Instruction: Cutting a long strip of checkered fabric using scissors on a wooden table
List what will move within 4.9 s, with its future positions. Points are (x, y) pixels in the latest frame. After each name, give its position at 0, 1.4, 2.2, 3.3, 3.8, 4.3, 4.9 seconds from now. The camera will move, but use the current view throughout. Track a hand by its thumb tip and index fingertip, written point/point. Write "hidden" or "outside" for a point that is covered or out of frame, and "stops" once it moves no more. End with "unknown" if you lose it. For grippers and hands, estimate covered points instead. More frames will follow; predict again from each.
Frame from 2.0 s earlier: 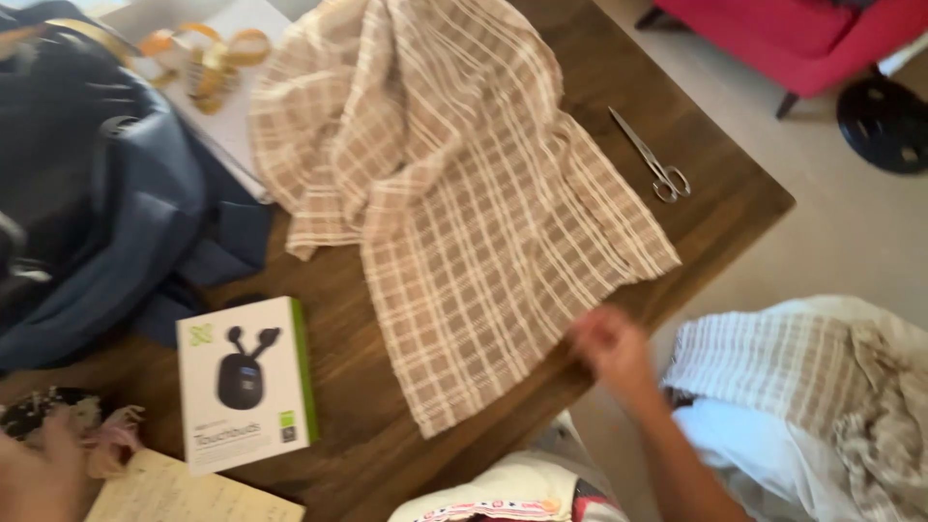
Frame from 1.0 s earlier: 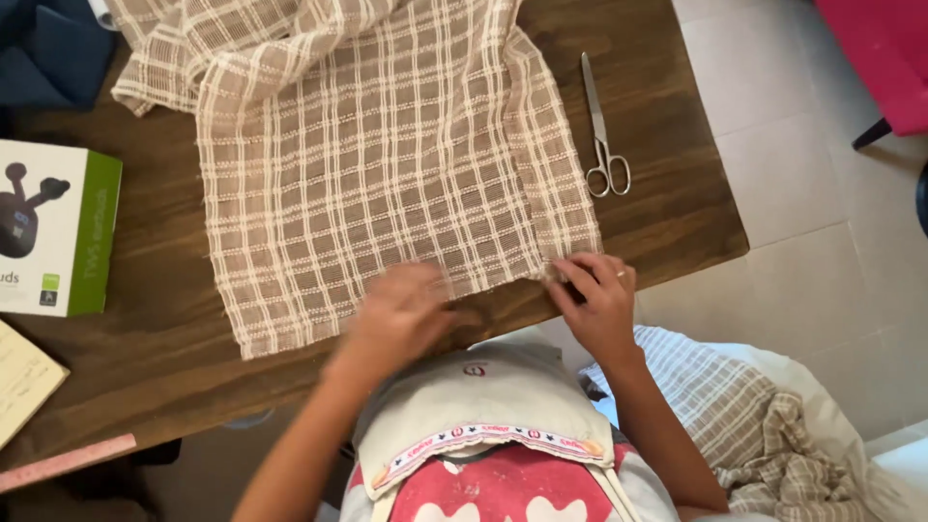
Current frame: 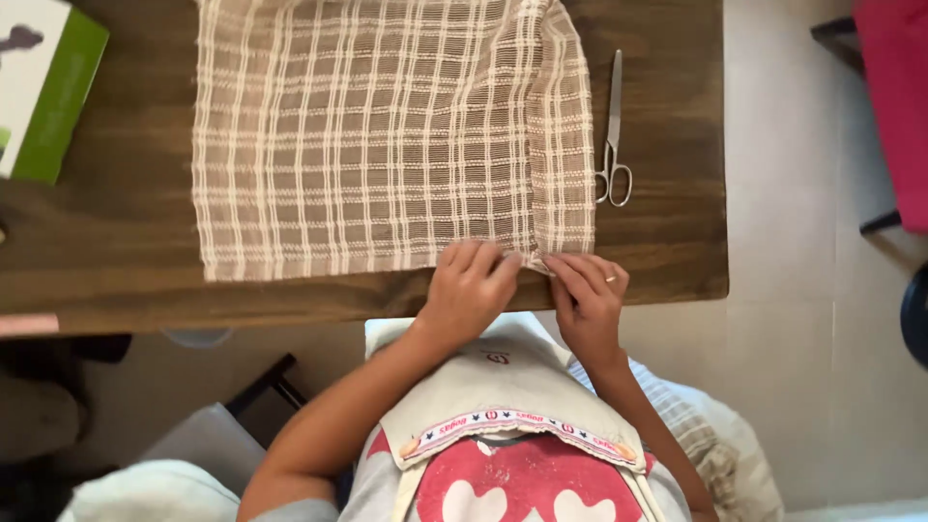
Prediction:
beige and white checkered fabric: (394, 94) (392, 132) (394, 135) (388, 133) stops
silver metal scissors: (612, 142) (599, 148) (611, 175) (548, 327) (544, 315) (541, 315) (545, 297)
left hand: (516, 272)/(520, 264) (532, 283)/(537, 272) (523, 285)/(530, 277) stops
right hand: (549, 272)/(545, 262) (602, 191)/(603, 173) (604, 224)/(611, 201) (537, 372)/(525, 359) (521, 352)/(519, 356) (515, 353)/(518, 357) (519, 329)/(520, 339)

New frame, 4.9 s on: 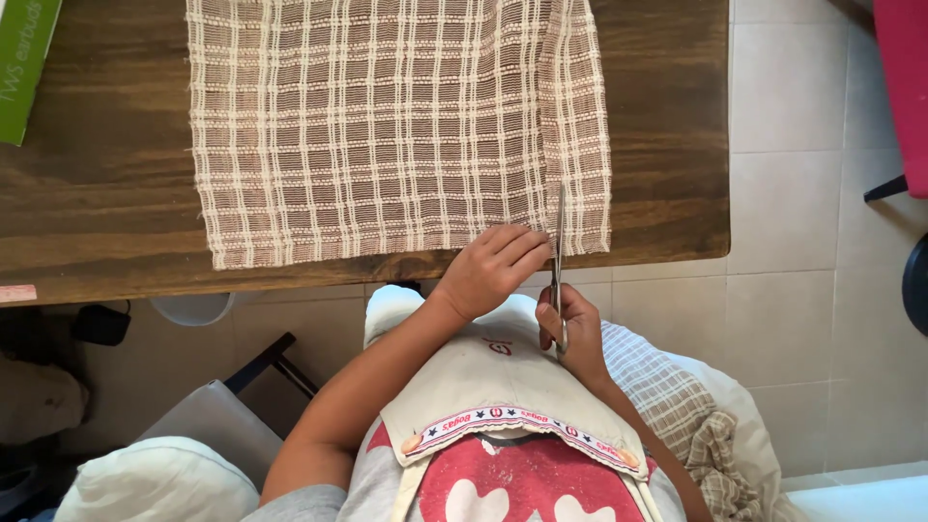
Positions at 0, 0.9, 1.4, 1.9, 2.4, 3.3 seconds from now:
beige and white checkered fabric: (397, 94) (393, 98) (393, 89) (396, 88) (398, 77) (395, 59)
silver metal scissors: (560, 268) (559, 263) (559, 254) (559, 252) (562, 239) (566, 217)
right hand: (537, 301)/(537, 311) (537, 298)/(537, 309) (544, 288)/(540, 291) (539, 291)/(544, 301) (547, 271)/(546, 285) (551, 243)/(556, 268)

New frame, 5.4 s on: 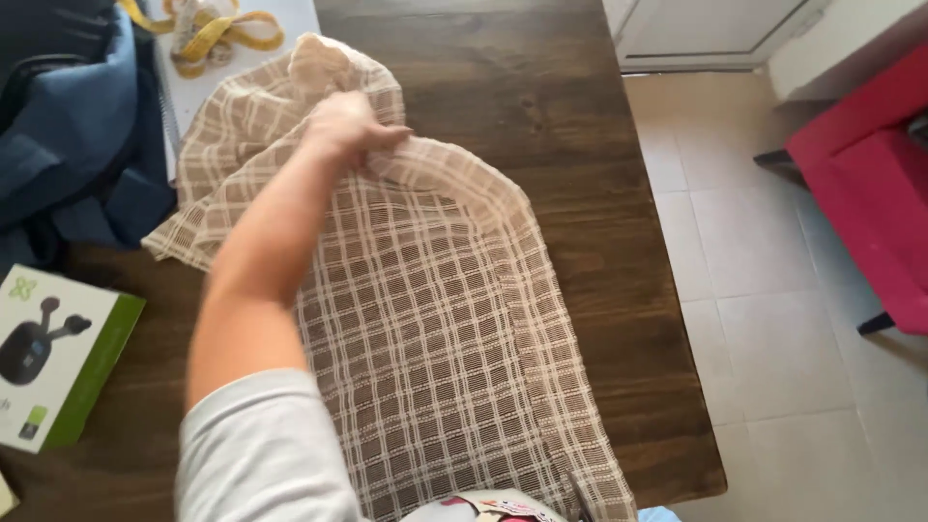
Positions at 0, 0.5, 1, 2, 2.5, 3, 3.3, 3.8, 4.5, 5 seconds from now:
beige and white checkered fabric: (392, 283) (406, 240) (468, 263) (459, 386) (467, 394) (469, 396) (471, 396) (468, 387) (469, 383) (472, 370)
silver metal scissors: hidden hidden (587, 521) outside outside outside (620, 514) (617, 516) (611, 508) (604, 492)
left hand: (411, 136)/(367, 131) (479, 8)/(465, 10) (586, 304)/(589, 237) outside outside outside outside outside outside outside

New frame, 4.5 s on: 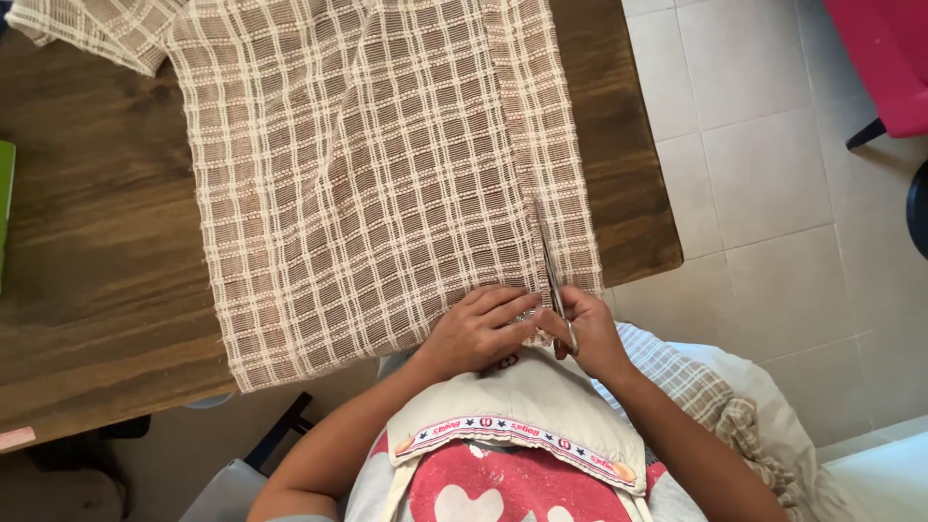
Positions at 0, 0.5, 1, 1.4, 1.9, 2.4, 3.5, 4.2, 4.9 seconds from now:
beige and white checkered fabric: (374, 152) (370, 132) (379, 128) (380, 120) (382, 118) (382, 116) (383, 103) (381, 103) (374, 100)
silver metal scissors: (552, 276) (547, 265) (548, 266) (547, 255) (547, 250) (546, 244) (546, 219) (544, 216) (541, 212)
left hand: (531, 338)/(542, 323) (528, 348)/(542, 328) (528, 352)/(540, 332) (530, 361)/(544, 340) (530, 360)/(544, 341) (527, 360)/(540, 344) (527, 368)/(540, 354) (521, 369)/(533, 356) (523, 363)/(534, 349)
right hand: (532, 310)/(540, 313) (527, 290)/(537, 298) (523, 287)/(536, 298) (522, 267)/(540, 287) (519, 265)/(533, 284) (515, 265)/(533, 284) (515, 236)/(541, 259) (518, 230)/(531, 247) (515, 224)/(530, 246)

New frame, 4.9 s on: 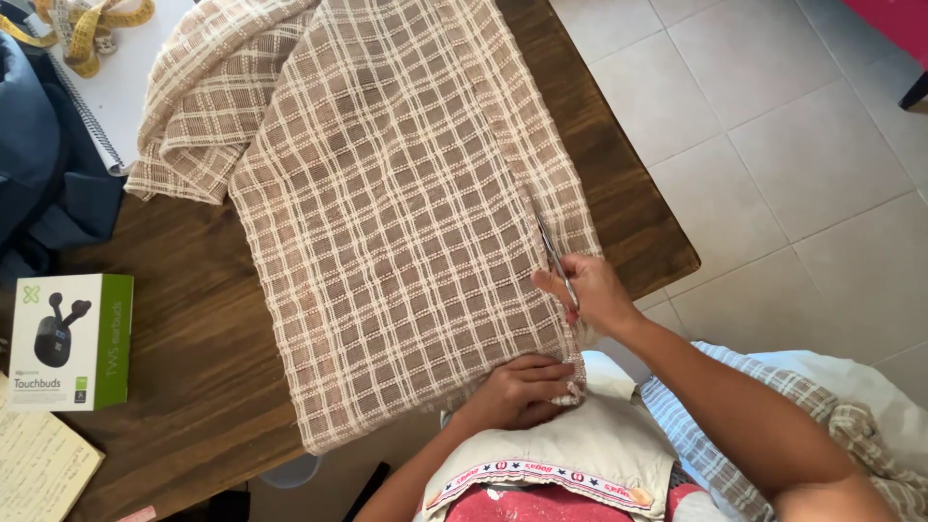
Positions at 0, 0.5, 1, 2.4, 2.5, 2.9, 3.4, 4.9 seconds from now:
beige and white checkered fabric: (392, 191) (389, 182) (384, 180) (384, 173) (384, 175) (384, 172) (384, 174) (384, 164)
silver metal scissors: (555, 258) (556, 260) (555, 254) (545, 241) (545, 254) (549, 249) (551, 255) (534, 224)
left hand: (566, 405)/(574, 390) (545, 285)/(498, 214) (555, 311)/(535, 240) (534, 279)/(521, 252) (528, 268)/(515, 263) (526, 271)/(511, 271) (527, 272)/(510, 271) (497, 245)/(449, 185)
right hand: (532, 275)/(553, 291) (539, 282)/(555, 295) (541, 285)/(551, 293) (536, 272)/(543, 284) (531, 280)/(540, 278) (527, 263)/(539, 279) (526, 279)/(546, 286) (505, 243)/(531, 249)

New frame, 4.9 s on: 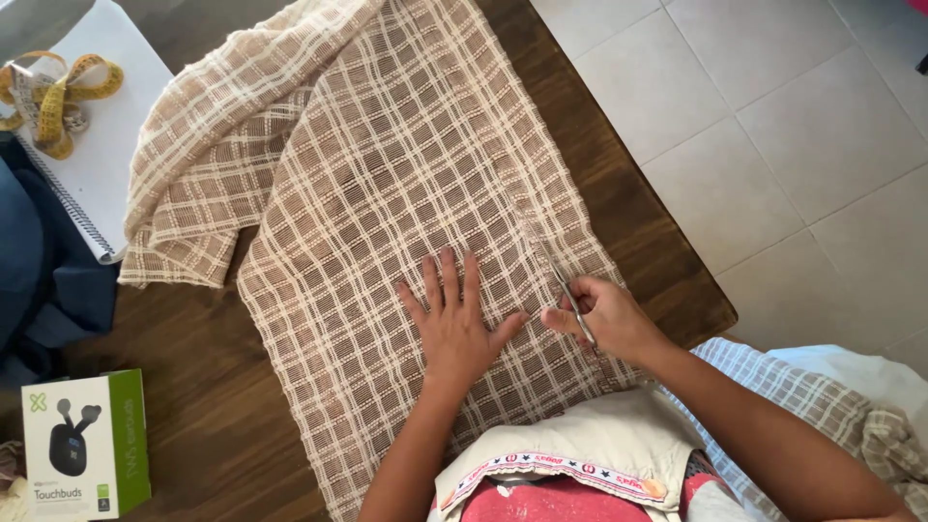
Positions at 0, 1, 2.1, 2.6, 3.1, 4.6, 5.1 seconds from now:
silver metal scissors: (567, 290) (561, 274) (558, 264) (550, 251) (552, 249) (570, 265) (554, 241)
right hand: (539, 316)/(565, 315) (534, 296)/(560, 298) (532, 292)/(558, 293) (525, 273)/(549, 279) (529, 283)/(556, 288) (563, 303)/(579, 306) (542, 268)/(557, 282)

